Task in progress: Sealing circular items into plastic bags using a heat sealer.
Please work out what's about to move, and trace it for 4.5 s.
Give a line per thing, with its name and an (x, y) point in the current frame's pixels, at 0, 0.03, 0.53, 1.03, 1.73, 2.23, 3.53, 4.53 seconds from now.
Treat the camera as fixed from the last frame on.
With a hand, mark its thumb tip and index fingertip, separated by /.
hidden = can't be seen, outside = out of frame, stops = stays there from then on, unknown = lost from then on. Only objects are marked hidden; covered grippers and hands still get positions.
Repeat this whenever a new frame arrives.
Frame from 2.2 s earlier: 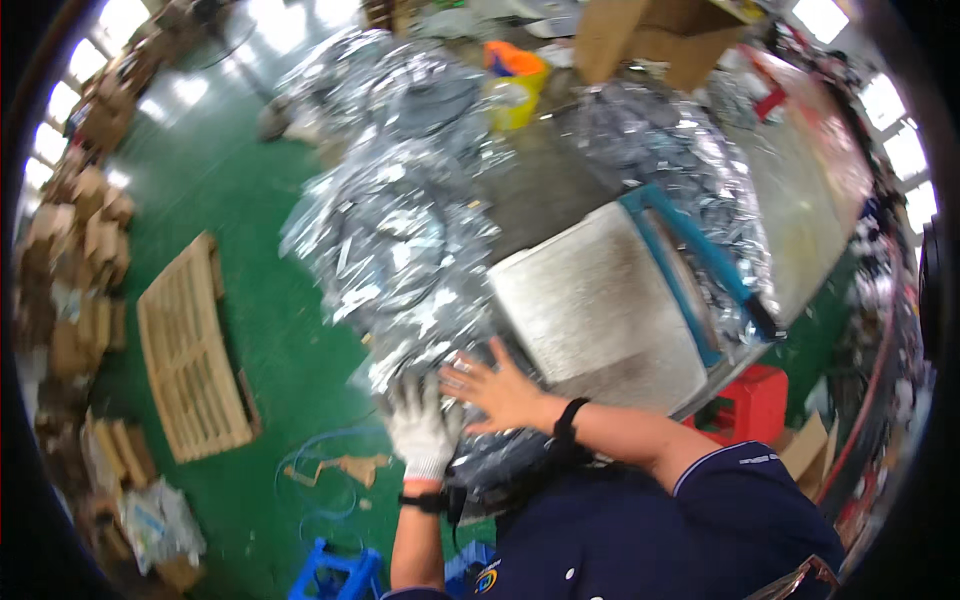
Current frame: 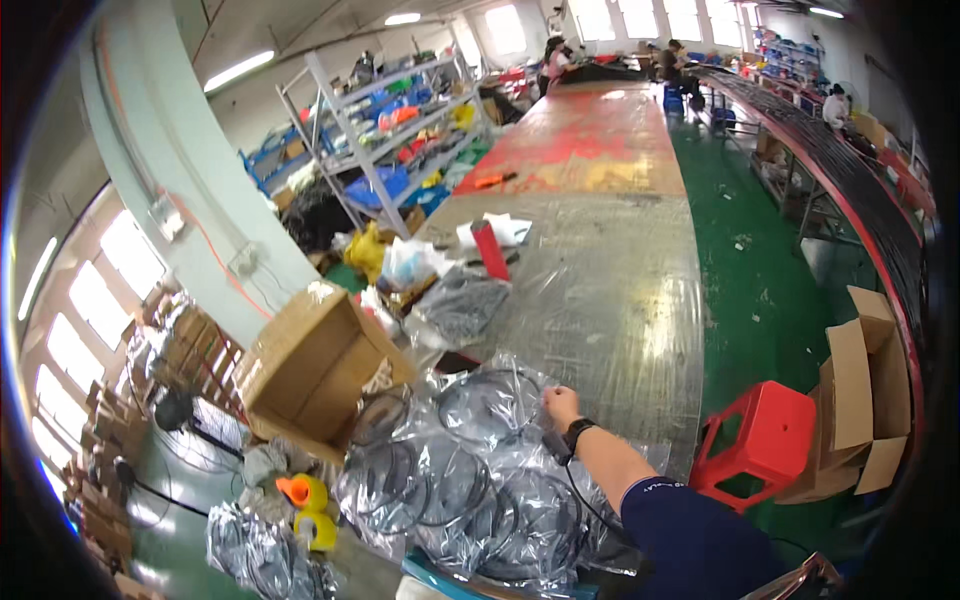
clear bag with coiled black cable: (487, 405) (465, 417) (377, 493) hidden outside outside outside outside
blue heat sealer with lever arm: (487, 586) (487, 586) (487, 586) (487, 586) (487, 586) (487, 586) (471, 580) (464, 588)
right hand: (545, 388)/(544, 396) (534, 383)/(532, 391) (295, 424)/(296, 433) outside outside outside outside/(520, 591) outside/(514, 594)

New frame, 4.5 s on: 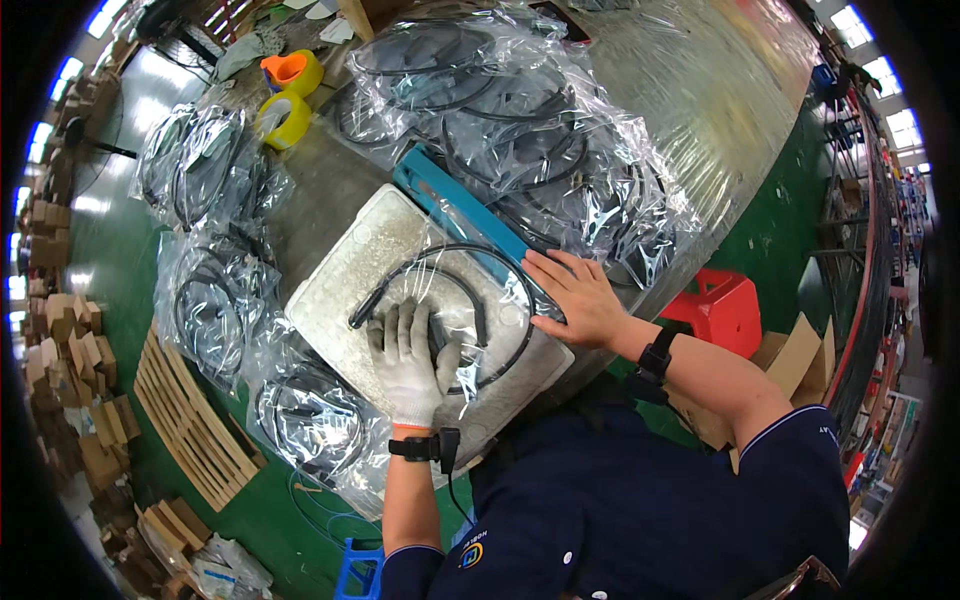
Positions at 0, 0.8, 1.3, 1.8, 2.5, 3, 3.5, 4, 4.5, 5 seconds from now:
clear bag with coiled black cable: (454, 315) (418, 329) (316, 438) (319, 423) (306, 420) stops
clear bag with coiled black cable: (427, 66) (427, 66) (427, 66) (427, 66) (427, 66) (427, 66) (432, 70) (304, 197) (405, 467) (441, 345)
blue heat sealer with lever arm: (477, 222) (500, 237) stops
left hand: (453, 339)/(424, 304) (497, 353)/(492, 346) (321, 477)/(316, 472) (316, 422)/(286, 399) (316, 424)/(279, 404) (343, 436)/(307, 424) (386, 452)/(350, 447) (303, 396)/(269, 372) (299, 474)/(323, 427) (448, 230)/(441, 235)
right hand: (536, 320)/(526, 263) (610, 332)/(602, 319) (412, 433)/(389, 427) (341, 424)/(311, 393) (310, 434)/(292, 397) (537, 78)/(527, 86) (509, 35)/(501, 45) (176, 55)/(185, 99) (546, 490)/(514, 502) (572, 333)/(570, 318)

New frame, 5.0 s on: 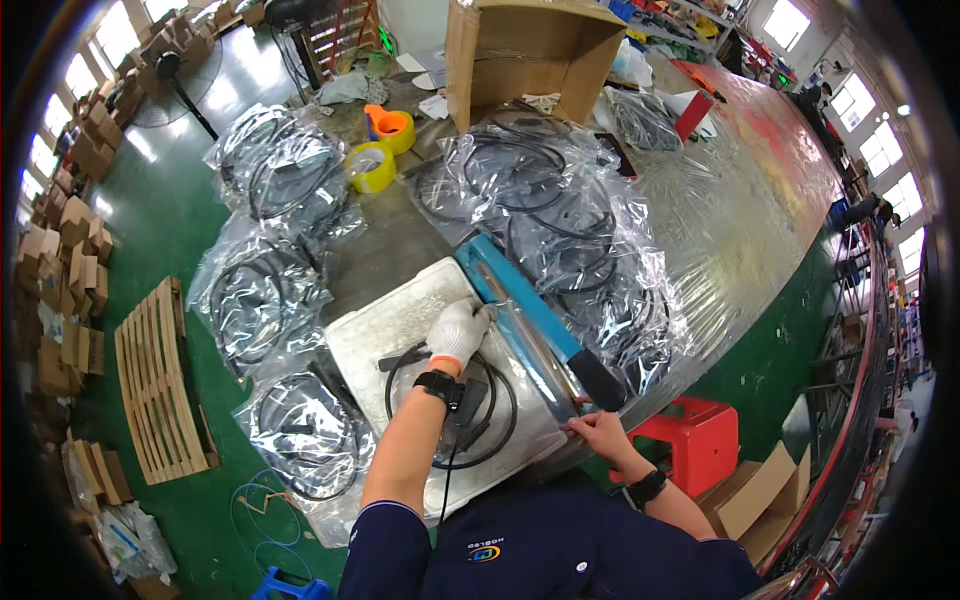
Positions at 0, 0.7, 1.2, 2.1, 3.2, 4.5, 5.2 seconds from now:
clear bag with coiled black cable: (454, 402) (474, 390) (473, 378) (470, 381) (311, 440) (303, 428) (303, 428)
blue heat sealer with lever arm: (540, 319) (517, 312) (516, 308) (522, 310) (542, 320) stops
left hand: (491, 307)/(481, 310) (484, 290)/(474, 286) (485, 414)/(479, 367) (438, 348)/(416, 309) (284, 470)/(291, 470) (318, 439)/(286, 406) (384, 452)/(355, 429)
right hand: (569, 419)/(569, 408) (550, 401)/(553, 354) (552, 395)/(557, 353) (549, 393)/(551, 352) (392, 463)/(371, 434) (312, 418)/(307, 378) (598, 200)/(584, 216)

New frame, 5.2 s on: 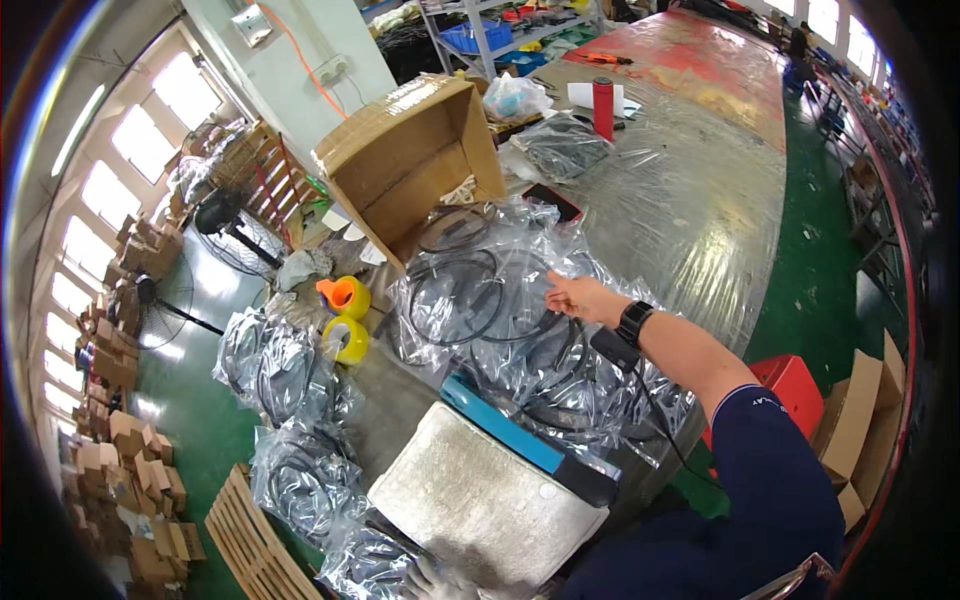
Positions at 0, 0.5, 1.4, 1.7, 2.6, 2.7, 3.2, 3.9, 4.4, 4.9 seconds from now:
clear bag with coiled black cable: (462, 295) (380, 377) (509, 591) (488, 557) (519, 504) (513, 506) (499, 487) (494, 492) (498, 496) (486, 497)
blue heat sealer with lever arm: (525, 438) (525, 438) (525, 438) (525, 438) (518, 425) (516, 429) (512, 423) (512, 431) (519, 439) (523, 437)
left hand: (454, 573)/(423, 563) (428, 553)/(389, 545) (438, 590)/(441, 579) (392, 534)/(393, 523) (483, 412)/(480, 411) (484, 423)/(472, 414) (548, 525)/(531, 496) (551, 525)/(529, 498) (555, 552)/(565, 536) (516, 545)/(526, 539)
right hand: (548, 276)/(546, 294) (304, 411)/(322, 424) (585, 595)/(593, 590) (602, 567)/(604, 566) (576, 494)/(562, 451) (576, 493)/(561, 450) (573, 487)/(559, 446) (574, 488)/(556, 450) (574, 477)/(557, 438) (648, 460)/(636, 448)

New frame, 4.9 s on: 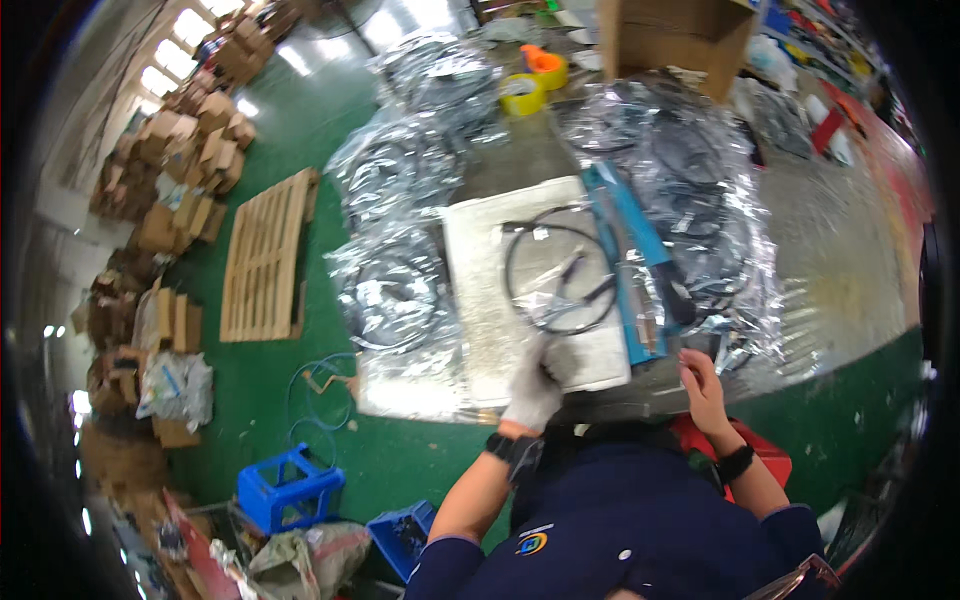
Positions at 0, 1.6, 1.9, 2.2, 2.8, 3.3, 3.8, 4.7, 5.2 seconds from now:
clear bag with coiled black cable: (558, 273) (384, 288) (383, 293) (393, 286) stops
clear bag with coiled black cable: (684, 147) (684, 147) (684, 147) (684, 147) (684, 147) (675, 177) (666, 148) (530, 305) (551, 332)
left hand: (537, 342)/(549, 343) (353, 304)/(337, 284) (398, 297)/(392, 263) (391, 295)/(386, 265) (401, 296)/(383, 261) (426, 319)/(409, 291) (467, 309)/(461, 280) (382, 257)/(401, 251) (606, 235)/(599, 240)
right hand: (684, 373)/(685, 354) (393, 310)/(389, 270) (408, 321)/(405, 276) (398, 320)/(399, 278) (537, 185)/(537, 173) (756, 219)/(746, 228) (699, 84)/(705, 94) (599, 359)/(625, 343) (648, 371)/(654, 377)

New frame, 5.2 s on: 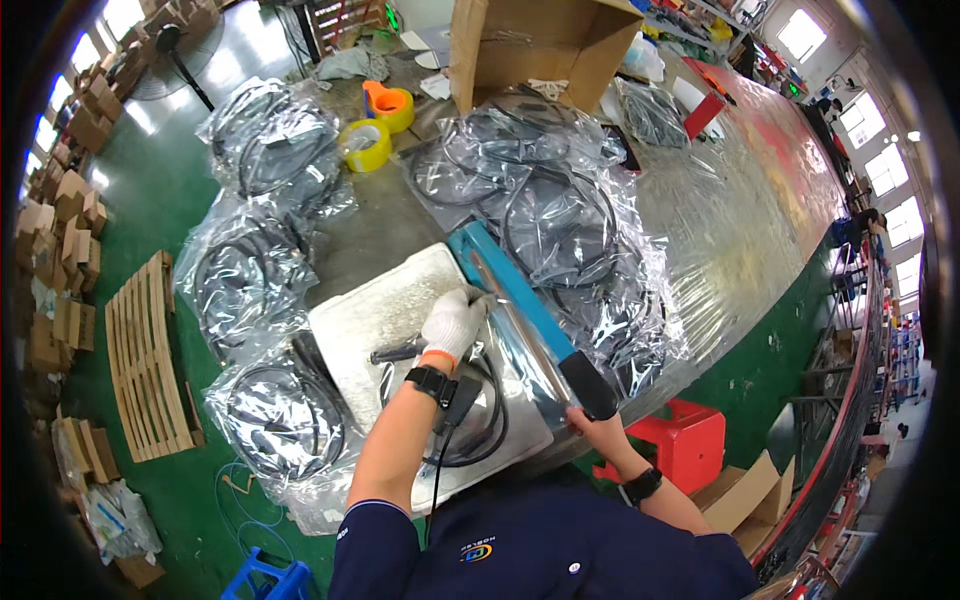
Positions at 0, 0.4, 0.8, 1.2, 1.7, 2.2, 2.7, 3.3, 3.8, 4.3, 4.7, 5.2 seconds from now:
clear bag with coiled black cable: (454, 402) (465, 393) (465, 380) (464, 376) (464, 374) (455, 374) (446, 379) (269, 435) (285, 414) stops
blue heat sealer with lever arm: (533, 315) (522, 307) (506, 303) (506, 302) (510, 304) (505, 314) (534, 309) stops
left hand: (489, 299)/(481, 302) (487, 286)/(477, 287) (464, 334)/(445, 298) (467, 410)/(462, 369) (465, 405)/(461, 368) (495, 431)/(492, 394) (455, 433)/(454, 419) (241, 478)/(219, 455) (246, 442)/(199, 419) (292, 424)/(265, 390) (287, 412)/(264, 378) (310, 436)/(282, 398)
right hand: (566, 414)/(573, 415) (568, 400)/(575, 337) (529, 397)/(543, 344) (530, 393)/(540, 344) (533, 385)/(541, 337) (532, 381)/(540, 335) (523, 478)/(517, 445) (258, 394)/(260, 361) (289, 426)/(268, 386) (301, 445)/(278, 399) (292, 425)/(269, 386) (641, 281)/(629, 277)

